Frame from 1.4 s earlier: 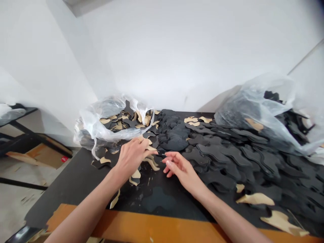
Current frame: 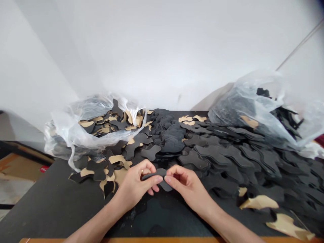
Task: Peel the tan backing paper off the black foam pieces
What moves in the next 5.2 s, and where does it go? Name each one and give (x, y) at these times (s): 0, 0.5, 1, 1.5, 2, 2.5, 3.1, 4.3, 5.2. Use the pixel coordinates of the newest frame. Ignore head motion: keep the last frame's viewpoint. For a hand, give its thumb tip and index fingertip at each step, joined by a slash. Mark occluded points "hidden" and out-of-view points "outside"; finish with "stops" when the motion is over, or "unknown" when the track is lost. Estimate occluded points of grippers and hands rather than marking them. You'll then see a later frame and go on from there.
black foam piece with tan backing: (160, 178) (162, 189) (161, 192) (157, 186) (159, 186) (159, 188) (155, 186) (149, 203) (151, 231)
left hand: (163, 175)/(154, 176) (159, 179)/(158, 184) (156, 187)/(156, 189) (155, 180)/(153, 184) (157, 176)/(156, 181) (157, 179)/(154, 184) (155, 175)/(153, 181) (153, 204)/(154, 200) (143, 239)/(143, 222)
right hand: (165, 177)/(169, 181) (164, 180)/(168, 185) (164, 185)/(168, 189) (167, 180)/(165, 185) (165, 180)/(168, 186) (165, 181)/(167, 185) (166, 185)/(157, 178) (166, 199)/(160, 201) (163, 230)/(162, 204)

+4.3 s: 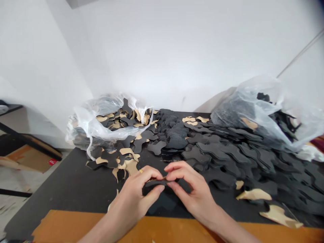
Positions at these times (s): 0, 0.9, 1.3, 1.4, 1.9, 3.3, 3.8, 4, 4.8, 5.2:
black foam piece with tan backing: (158, 184) (158, 209) (160, 200) (160, 200) (160, 196) (157, 197) (156, 198) (157, 199) (161, 191) (157, 194)
tan backing paper: hidden (161, 217) (160, 210) (160, 209) (158, 207) (159, 205) (158, 207) (159, 207) (162, 194) (157, 203)
left hand: (160, 186)/(161, 183) (151, 215)/(151, 201) (151, 211)/(158, 201) (151, 208)/(158, 199) (151, 206)/(158, 194) (150, 206)/(152, 193) (150, 207)/(154, 184) (151, 207)/(155, 184) (152, 195)/(159, 186) (150, 203)/(158, 194)
right hand: (172, 181)/(167, 182) (168, 210)/(167, 189) (167, 203)/(165, 195) (167, 201)/(165, 195) (167, 204)/(162, 196) (167, 203)/(161, 196) (167, 203)/(161, 197) (167, 203)/(160, 197) (172, 201)/(162, 200) (170, 204)/(164, 211)

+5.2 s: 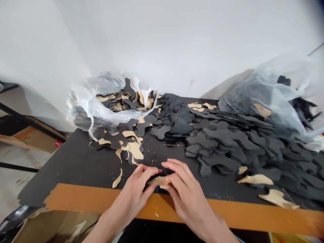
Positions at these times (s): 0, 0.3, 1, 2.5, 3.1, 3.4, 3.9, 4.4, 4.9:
black foam piece with tan backing: (161, 174) (164, 178) (164, 179) (166, 182) hidden hidden hidden hidden hidden
black foam piece with tan backing: (160, 132) (160, 132) (160, 132) (160, 132) (155, 125) (145, 128) (152, 141) (154, 144) (164, 159)
dark three-lobed cutout: hidden hidden hidden hidden hidden (168, 140) (163, 164) (164, 177) (165, 180)
left hand: (154, 182)/(161, 174) (154, 182)/(162, 173) (153, 184)/(159, 186) (157, 177)/(163, 179) (151, 131)/(154, 123) (145, 131)/(142, 114) (154, 139)/(148, 138) (153, 139)/(149, 139) (163, 155)/(160, 158)
right hand: (174, 183)/(168, 189) (182, 202)/(183, 189) (183, 187)/(172, 182) (183, 181)/(176, 182) (185, 153)/(179, 149) (172, 138)/(170, 142) (167, 156)/(164, 155) (168, 172)/(166, 166) (165, 154)/(168, 156)

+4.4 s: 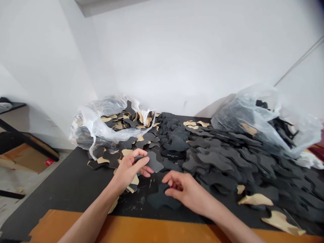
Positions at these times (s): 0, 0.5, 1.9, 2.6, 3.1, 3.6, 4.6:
black foam piece with tan backing: (153, 162) (163, 178) (161, 176) (163, 178) (163, 199) stops
tan backing paper: hidden hidden (161, 175) (164, 194) (166, 208) stops
left hand: (152, 158)/(148, 157) (162, 174)/(159, 178) (160, 172)/(158, 177) (161, 182)/(157, 176) (158, 207)/(163, 201) (159, 206)/(164, 198) (156, 208)/(163, 198)
right hand: (167, 192)/(165, 187) (164, 173)/(166, 175) (171, 181)/(163, 184) (169, 183)/(165, 178) (168, 197)/(163, 184) (168, 198)/(164, 190) (174, 207)/(170, 201)

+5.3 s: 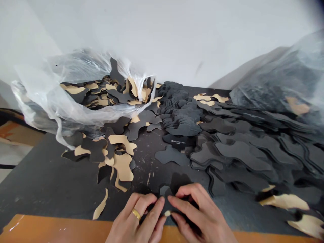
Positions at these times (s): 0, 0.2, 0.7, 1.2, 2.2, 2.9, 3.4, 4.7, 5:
black foam piece with tan backing: (166, 200) (166, 199) (166, 199) (166, 200) (176, 199) (174, 198) (164, 203) (168, 207) (168, 209)
tan backing paper: (168, 213) (168, 213) (168, 212) (167, 213) hidden (170, 201) (166, 223) hidden hidden
left hand: (155, 212)/(163, 201) (157, 212)/(165, 202) (157, 210)/(165, 199) (156, 212)/(164, 199) (156, 213)/(173, 203) (157, 195)/(167, 195) (150, 206)/(163, 198) (151, 208)/(158, 218) (149, 210)/(158, 221)
right hand: (182, 210)/(171, 202) (182, 209)/(170, 199) (182, 208)/(170, 198) (181, 209)/(169, 200) (194, 213)/(182, 212) (189, 216)/(177, 211) (184, 222)/(173, 236) (194, 223)/(178, 209) (192, 223)/(177, 209)

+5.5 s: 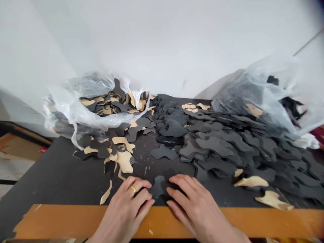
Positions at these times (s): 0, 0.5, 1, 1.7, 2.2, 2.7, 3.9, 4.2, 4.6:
black foam piece with tan backing: (159, 188) (162, 196) hidden hidden hidden hidden hidden hidden hidden
black foam piece with tan backing: hidden hidden hidden (153, 150) (161, 168) (159, 177) (160, 180) (159, 179) (157, 175)
dark three-lobed cutout: (164, 153) (164, 153) (162, 153) (157, 186) stops
left hand: (147, 195)/(151, 201) (151, 201)/(156, 204) (122, 147)/(130, 140) (160, 151)/(158, 151) (153, 151)/(154, 154) (157, 167)/(156, 172) (155, 171)/(156, 175) (155, 171)/(154, 175) (154, 171)/(154, 173)
right hand: (173, 197)/(168, 193) (175, 197)/(169, 201) (178, 159)/(172, 155) (162, 157)/(162, 153) (163, 158)/(166, 162) (159, 167)/(162, 168) (159, 170)/(160, 171) (161, 169)/(158, 169) (166, 167)/(163, 174)

